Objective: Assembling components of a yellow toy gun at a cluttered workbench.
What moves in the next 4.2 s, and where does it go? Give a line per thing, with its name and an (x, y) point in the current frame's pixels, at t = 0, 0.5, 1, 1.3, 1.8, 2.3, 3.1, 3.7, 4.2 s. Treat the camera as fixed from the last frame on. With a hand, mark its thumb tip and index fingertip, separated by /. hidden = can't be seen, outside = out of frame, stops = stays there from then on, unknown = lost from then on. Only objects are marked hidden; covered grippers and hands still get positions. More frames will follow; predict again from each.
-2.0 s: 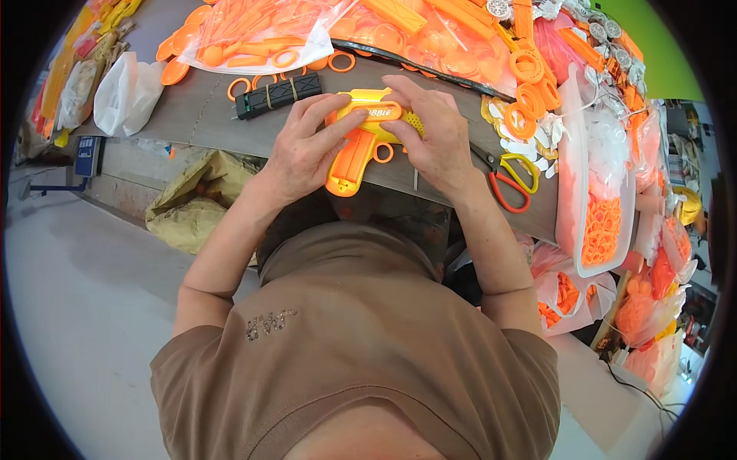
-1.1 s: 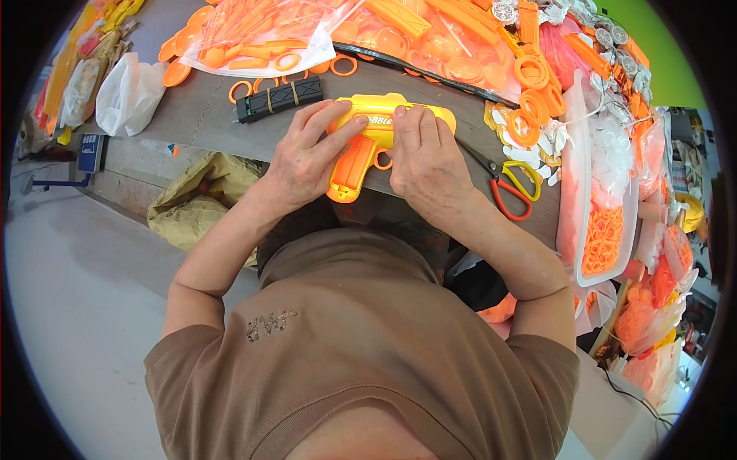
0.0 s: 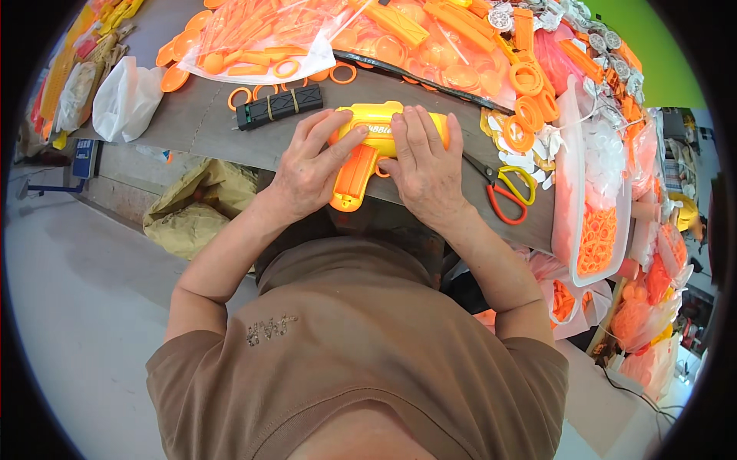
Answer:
yellow and orange toy gun: (373, 138) (378, 133) (412, 135) (388, 131) (384, 131) (382, 130) stops
left hand: (344, 154)/(364, 128) (347, 148)/(345, 106) (306, 115)/(305, 90) (283, 113)/(285, 90) (360, 151)/(360, 117) unknown
right hand: (384, 164)/(397, 116) (417, 133)/(440, 101) (330, 135)/(325, 100) (310, 160)/(301, 134) (466, 13)/(475, 6) (461, 11)/(477, 11) (391, 66)/(401, 52) (436, 11)/(432, 8) (456, 100)/(460, 95)

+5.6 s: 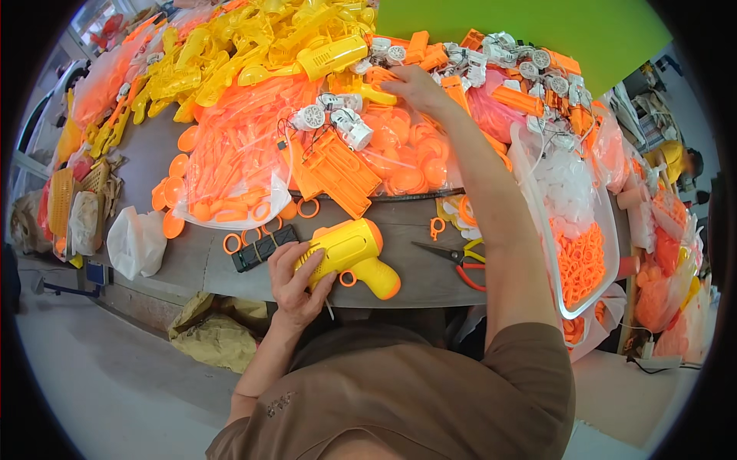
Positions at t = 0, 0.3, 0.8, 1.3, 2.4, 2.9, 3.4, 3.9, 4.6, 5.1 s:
orange oval side plate: hidden (392, 141) hidden hidden hidden (345, 244) stops
left hand: (331, 274)/(321, 252) (330, 273)/(320, 254) (328, 271)/(318, 251) (330, 271)/(319, 251) (334, 270)/(335, 249) (327, 275)/(312, 241) (331, 281)/(317, 253) (328, 280)/(313, 252) (311, 289)/(291, 260) (329, 297)/(313, 271)
right hand: (381, 86)/(390, 84) (397, 152)/(402, 142) (395, 106)/(396, 98) (397, 107)/(400, 101) (368, 254)/(352, 235) (472, 229)/(475, 209) (435, 215)/(437, 201) (411, 140)/(413, 128) (398, 270)/(397, 259) (461, 223)/(464, 213)

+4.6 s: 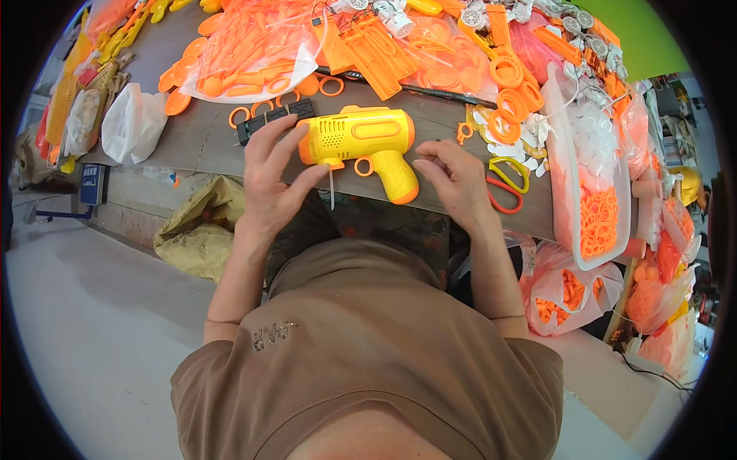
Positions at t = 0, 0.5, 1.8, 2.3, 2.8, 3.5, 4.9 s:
yellow and orange toy gun: (366, 140) (375, 137) (385, 147) stops
yellow logo sticker: hidden hidden (480, 113) (479, 110) (445, 100) (426, 129) (420, 103)
left hand: (320, 168)/(305, 128) (341, 174)/(331, 137) (378, 163)/(379, 136) (421, 131)/(422, 100) (445, 94)/(425, 105) (414, 90)/(398, 85) (409, 96)/(400, 106)
right hand: (419, 165)/(420, 154) (491, 137)/(494, 128) (487, 111)/(493, 110) (487, 106)/(488, 109) (457, 104)/(454, 103) (436, 126)/(446, 130) (429, 117)/(434, 95)

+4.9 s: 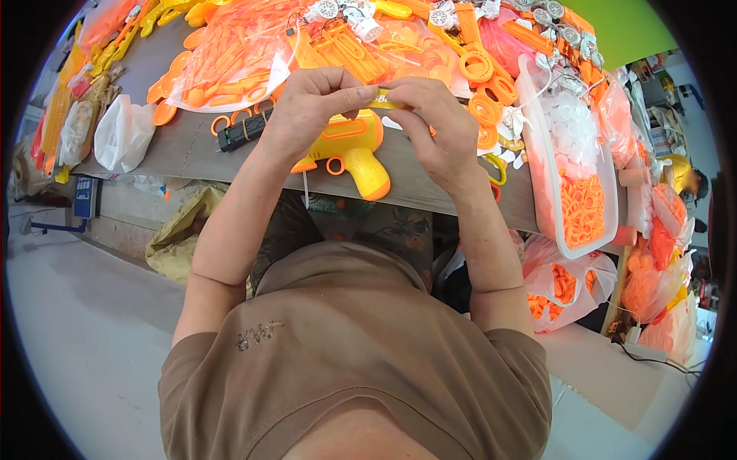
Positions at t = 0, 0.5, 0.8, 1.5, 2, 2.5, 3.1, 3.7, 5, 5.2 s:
yellow and orange toy gun: (348, 140) (346, 138) (343, 138) (342, 138) (344, 139) (344, 140) (332, 145) (284, 251) (284, 248) (274, 238)
yellow logo sticker: (383, 99) (386, 115) (358, 126) (346, 129) (349, 131) (348, 133) (340, 140) hidden hidden hidden
left hand: (372, 92)/(365, 104) (315, 152)/(327, 130) (316, 156)/(328, 133) (317, 155)/(333, 132) (316, 156)/(336, 133) (314, 161)/(333, 138) (321, 172)/(308, 114) (292, 278)/(285, 232) (288, 278)/(283, 252) (278, 257)/(275, 241)
right hand: (393, 112)/(395, 90) (402, 122)/(396, 90) (378, 134)/(366, 98) (365, 136)/(359, 94) (363, 127)/(360, 108) (364, 127)/(364, 116) (360, 136)/(358, 104) (292, 257)/(278, 220) (292, 260)/(289, 226) (291, 239)/(292, 210)

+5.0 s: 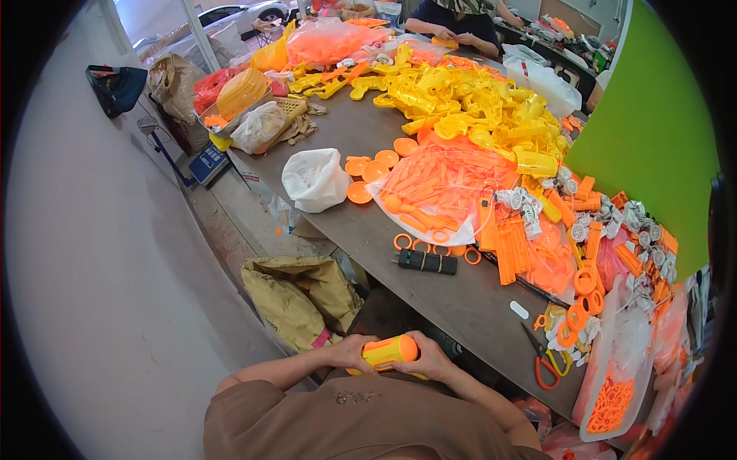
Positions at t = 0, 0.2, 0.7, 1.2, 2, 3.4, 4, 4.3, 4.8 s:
yellow and orange toy gun: (386, 353) (379, 340) (337, 310) (273, 313) hidden hidden hidden hidden hidden
large yellow woven sack: (302, 299) (302, 299) (302, 299) (302, 299) (302, 299) (280, 297) (274, 298) (274, 290) (291, 308)
left hand: (377, 376)/(381, 355) (374, 356)/(375, 342) (335, 302)/(345, 304) (288, 321)/(269, 324) (320, 336)/(310, 329) (219, 318)/(218, 306) (209, 310)/(207, 312) (204, 297)/(206, 300) (220, 332)/(217, 324)
right hand: (393, 366)/(400, 340) (397, 350)/(406, 329) (417, 362)/(422, 351) (422, 360)/(424, 355) (420, 360)/(424, 356) (328, 323)/(340, 323) (333, 300)/(334, 303) (348, 283)/(347, 288) (366, 313)/(370, 312)

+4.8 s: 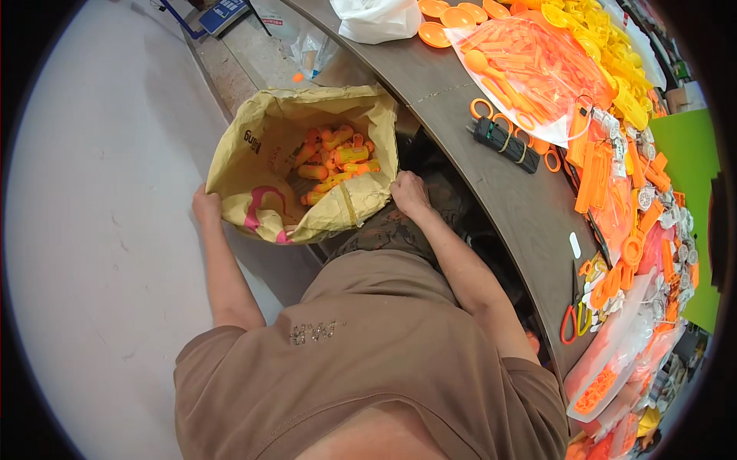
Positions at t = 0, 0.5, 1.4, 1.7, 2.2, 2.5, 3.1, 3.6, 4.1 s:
large yellow woven sack: (304, 163) (311, 160) (295, 138) stops
white fan motor assembly with wires: (603, 120) (603, 120) (603, 120) (603, 120) (602, 114) (631, 84) (664, 129) (646, 158) (656, 163)
white motor assemblies with orange battery boxes: (618, 153) (618, 153) (618, 153) (618, 153) (613, 150) (628, 155) (631, 157) stops
left hand: (212, 193)/(210, 184) (228, 174)/(205, 153) (561, 164)/(572, 143) (594, 121)/(598, 97) (585, 113)/(606, 110) (628, 76)/(623, 64) (653, 126)/(660, 100) (634, 183)/(646, 161) (635, 187)/(637, 157)
right hand: (394, 183)/(397, 183) (388, 185)/(392, 183) (553, 298)/(558, 290) (595, 226)/(599, 221) (601, 163)/(610, 158) (629, 161)/(634, 152) (667, 153)/(653, 128) (651, 206)/(629, 182) (667, 216)/(668, 206)

